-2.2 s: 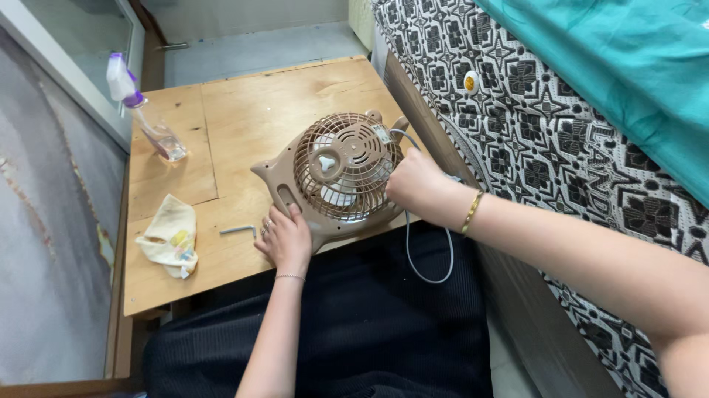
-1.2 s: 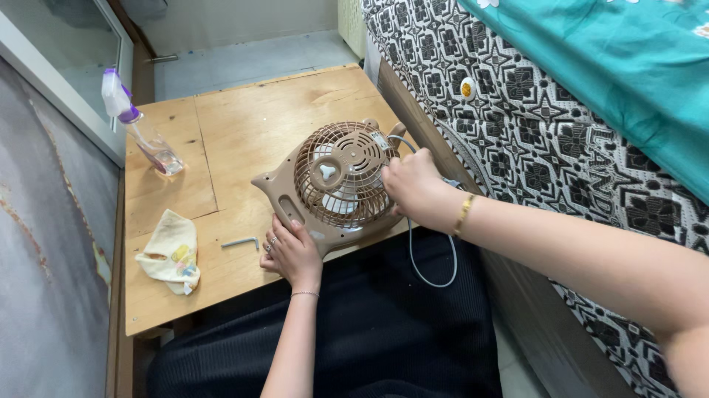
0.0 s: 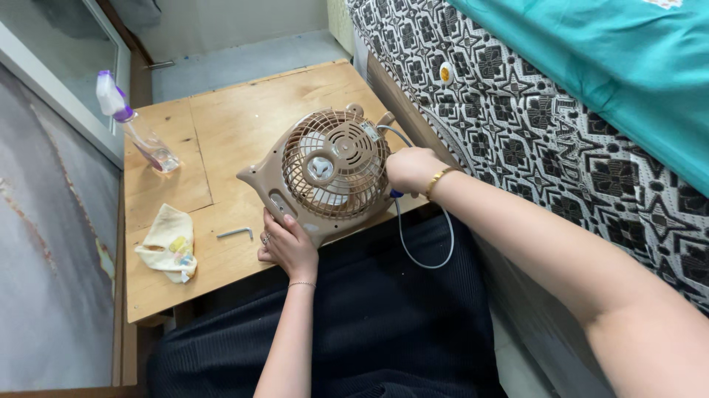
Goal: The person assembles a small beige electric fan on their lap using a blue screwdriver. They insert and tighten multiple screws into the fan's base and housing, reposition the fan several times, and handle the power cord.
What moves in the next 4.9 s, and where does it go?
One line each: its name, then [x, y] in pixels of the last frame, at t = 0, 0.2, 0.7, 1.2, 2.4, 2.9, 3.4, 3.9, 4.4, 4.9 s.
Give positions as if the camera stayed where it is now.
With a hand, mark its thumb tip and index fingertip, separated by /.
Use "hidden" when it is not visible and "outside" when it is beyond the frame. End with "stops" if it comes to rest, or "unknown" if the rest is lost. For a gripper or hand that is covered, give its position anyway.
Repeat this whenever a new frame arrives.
blue-handled screwdriver: [395, 193] [385, 198] [352, 213] [286, 250] [243, 238] stops
silver L-shaped hex key: [236, 231] [236, 231] [252, 233] [238, 229] [415, 191] [399, 194] [388, 197] [387, 195] [391, 192] [394, 200]
left hand: [290, 218]/[266, 207] [289, 219]/[271, 212] [258, 239]/[250, 228] [232, 236]/[230, 234] [386, 244]/[384, 233] [391, 242]/[389, 219] [388, 238]/[387, 220] stops
right hand: [404, 182]/[409, 189] [397, 183]/[396, 179] [357, 229]/[362, 215] [287, 278]/[283, 251] [418, 192]/[419, 185] [402, 193]/[402, 187] [395, 201]/[389, 191] [388, 195]/[387, 188] [392, 188]/[396, 189] [398, 196]/[401, 196]

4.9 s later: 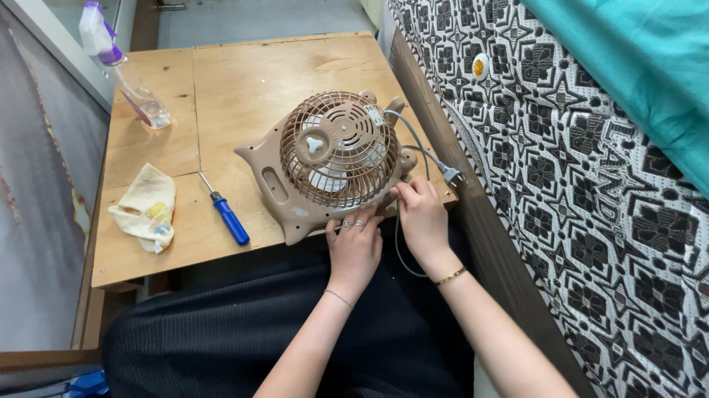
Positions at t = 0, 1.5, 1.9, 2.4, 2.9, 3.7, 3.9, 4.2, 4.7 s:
silver L-shaped hex key: [391, 195] hidden [379, 184] [382, 183] [389, 184] hidden hidden hidden hidden
right hand: [395, 192]/[399, 192] [384, 187]/[386, 186] [380, 184]/[383, 182] [383, 179]/[387, 182] [391, 179]/[394, 180] [393, 198]/[393, 192] [398, 202]/[395, 194] [393, 198]/[395, 197] [379, 189]/[389, 191]

